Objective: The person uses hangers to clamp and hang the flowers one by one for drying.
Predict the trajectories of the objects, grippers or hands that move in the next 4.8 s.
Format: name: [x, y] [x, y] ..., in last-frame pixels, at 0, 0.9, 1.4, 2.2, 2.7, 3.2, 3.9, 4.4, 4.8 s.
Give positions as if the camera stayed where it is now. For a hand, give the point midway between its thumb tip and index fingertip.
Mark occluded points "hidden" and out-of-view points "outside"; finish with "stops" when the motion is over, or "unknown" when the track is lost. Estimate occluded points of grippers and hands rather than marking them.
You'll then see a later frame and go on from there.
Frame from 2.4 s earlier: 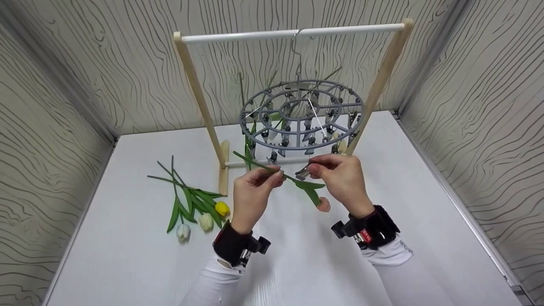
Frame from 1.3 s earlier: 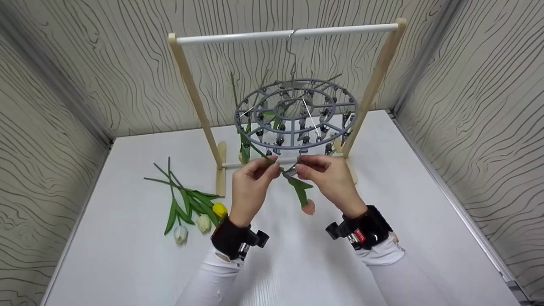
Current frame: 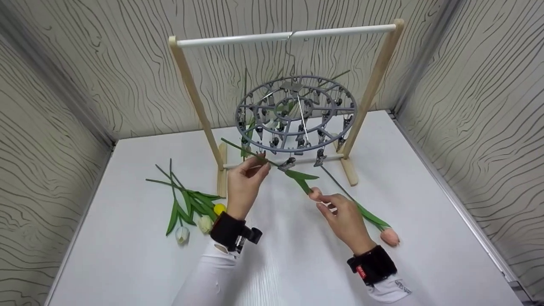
pink tulip: [289, 173] [282, 165] stops
pink tulip: [357, 205] [356, 204] [350, 221] [301, 249] [286, 238] [277, 221] [274, 203] [284, 193] [287, 187]
left hand: [273, 169] [266, 219] [272, 229] [287, 236] [279, 229] [270, 215] [267, 197] [278, 185] [283, 177]
right hand: [325, 209] [367, 218] [365, 234] [315, 262] [338, 206] [341, 154] [332, 161] [327, 165] [323, 169]

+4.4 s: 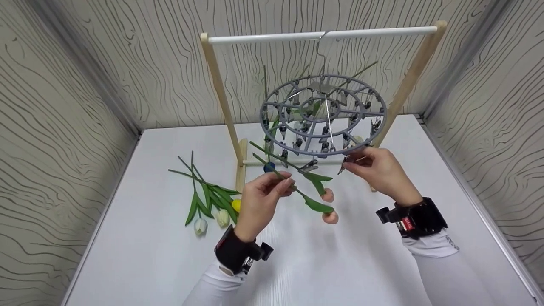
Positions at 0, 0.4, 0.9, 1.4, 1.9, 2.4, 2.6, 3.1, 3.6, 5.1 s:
pink tulip: [304, 196] [308, 189] [311, 183] [315, 179] [318, 174] [322, 175] [322, 175] [323, 177] [320, 177] [337, 168]
left hand: [299, 187] [304, 180] [305, 175] [308, 171] [308, 166] [310, 163] [310, 162] [312, 162] [311, 166] [245, 205]
right hand: [350, 170] [345, 174] [340, 174] [340, 176] [339, 176] [340, 175] [339, 176] [336, 174] [334, 172] [351, 188]

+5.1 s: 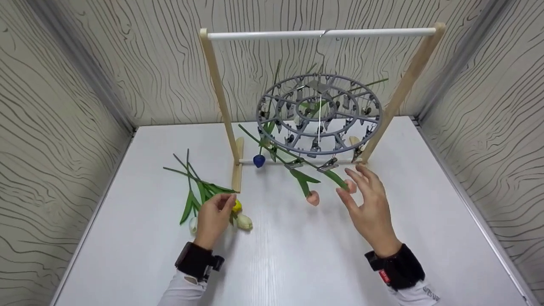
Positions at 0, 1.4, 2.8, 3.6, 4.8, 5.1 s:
light blue tulip: [190, 192] [190, 192] [276, 212] [282, 217] [280, 188] [289, 185]
left hand: [241, 203] [197, 197] [282, 219] [280, 212] [275, 178] [283, 174]
right hand: [347, 188] [335, 231] [304, 228] [296, 237] [303, 174] [308, 175]

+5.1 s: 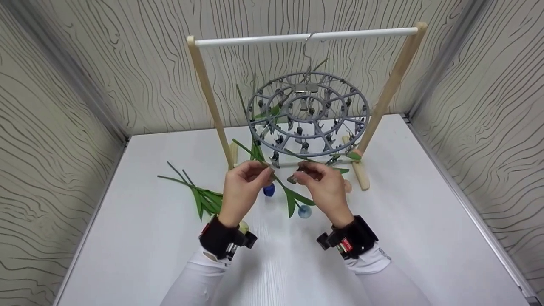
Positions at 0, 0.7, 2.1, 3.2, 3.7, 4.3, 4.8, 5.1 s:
light blue tulip: [284, 187] [295, 182] [297, 174] [291, 172] stops
left hand: [278, 177] [287, 172] [291, 170] [261, 186] [194, 201] [202, 202] stops
right hand: [303, 177] [312, 176] [330, 189] [329, 213] [334, 219] stops

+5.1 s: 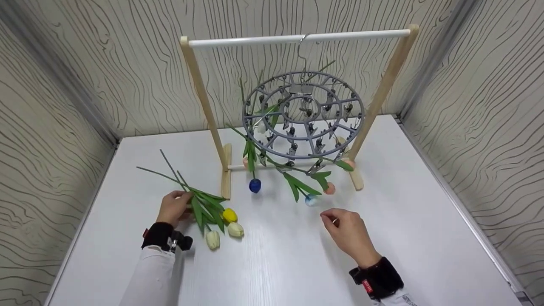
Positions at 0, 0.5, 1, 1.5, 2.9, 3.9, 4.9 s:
cream white tulip: [191, 196] [192, 195] [197, 183] [246, 197] [296, 210] [297, 198] [292, 187]
left hand: [198, 201] [200, 199] [205, 185] [254, 198] [301, 205] [299, 197] [294, 184]
right hand: [327, 225] [330, 225] [328, 220] [317, 218] [355, 170] [356, 142] [343, 168]

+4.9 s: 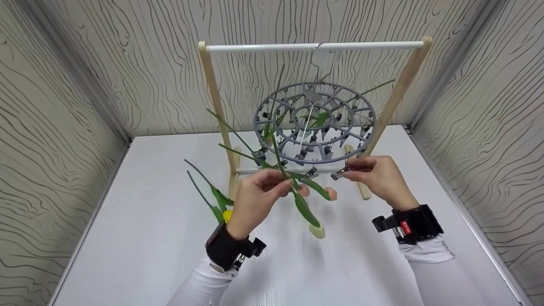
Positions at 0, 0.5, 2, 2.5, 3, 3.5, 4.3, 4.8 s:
cream white tulip: [292, 189] [292, 191] [297, 183] [301, 179] [307, 177] [319, 179] [328, 178] [328, 178]
left hand: [298, 188] [298, 186] [299, 174] [297, 172] [299, 171] [303, 173] [274, 209] [205, 200]
right hand: [350, 177] [337, 187] [316, 184] [319, 181] [332, 185] [341, 186] [348, 199] [355, 216]

